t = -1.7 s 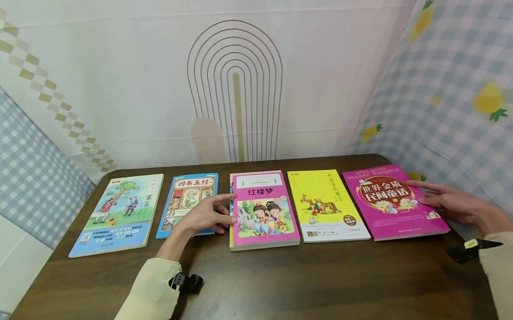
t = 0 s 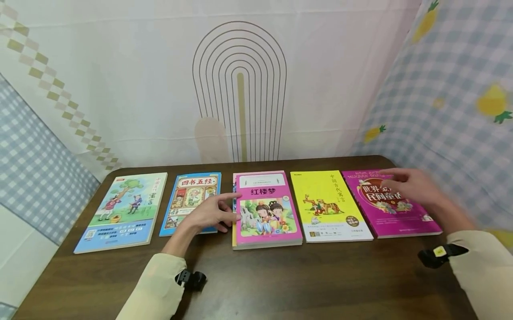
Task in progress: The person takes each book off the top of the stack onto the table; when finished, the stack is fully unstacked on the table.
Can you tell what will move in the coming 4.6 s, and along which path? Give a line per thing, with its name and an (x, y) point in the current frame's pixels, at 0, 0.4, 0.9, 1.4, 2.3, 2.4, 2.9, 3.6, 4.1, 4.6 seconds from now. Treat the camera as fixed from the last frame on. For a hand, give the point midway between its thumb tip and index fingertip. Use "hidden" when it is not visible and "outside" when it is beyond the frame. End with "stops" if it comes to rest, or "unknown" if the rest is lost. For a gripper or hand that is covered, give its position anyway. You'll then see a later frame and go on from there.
pink book with two cartoon children (红楼梦): (267, 207) (267, 207) (267, 207) (267, 207) (267, 207) (262, 209) (259, 211) (257, 214) (256, 214) (251, 212)
left hand: (243, 205) (244, 204) (247, 204) (246, 204) (242, 206) (242, 206) (238, 208) (239, 213) (236, 212) (232, 206)
right hand: (380, 176) (352, 179) (326, 182) (305, 191) (291, 200) stops

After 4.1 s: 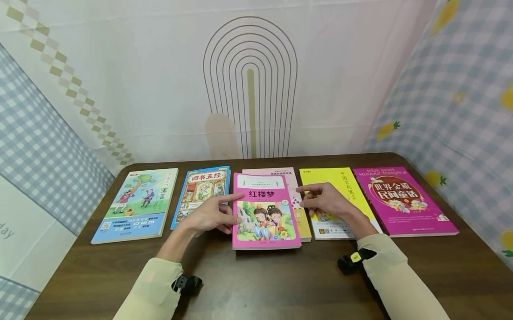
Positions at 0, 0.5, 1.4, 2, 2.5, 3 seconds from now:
pink book with two cartoon children (红楼梦): (265, 210) (260, 207) (223, 205) (180, 219) (145, 237) (128, 264)
left hand: (245, 207) (241, 201) (202, 197) (152, 213) (113, 231) (95, 257)

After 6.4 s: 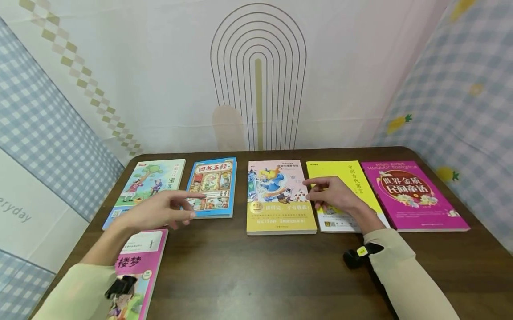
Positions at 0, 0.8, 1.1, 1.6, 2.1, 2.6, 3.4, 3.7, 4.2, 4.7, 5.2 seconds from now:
pink and yellow Alice in Wonderland book: (279, 196) (279, 196) (279, 196) (279, 196) (278, 196) (277, 196) (273, 195) (272, 193) (263, 191) (250, 191) (228, 208)
left hand: (204, 205) (244, 187) (251, 186) (259, 189) (259, 189) (258, 189) (253, 187) (252, 180) (246, 174) (230, 176) (203, 193)

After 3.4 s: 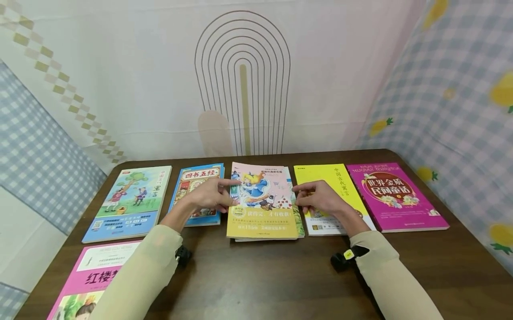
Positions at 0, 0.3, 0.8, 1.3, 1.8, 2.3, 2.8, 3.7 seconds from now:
pink and yellow Alice in Wonderland book: (261, 200) (260, 198) (251, 196) (237, 198) (214, 216) (196, 240) (191, 269) hidden
left hand: (241, 193) (240, 186) (233, 180) (217, 182) (188, 201) (165, 225) (160, 252) unknown

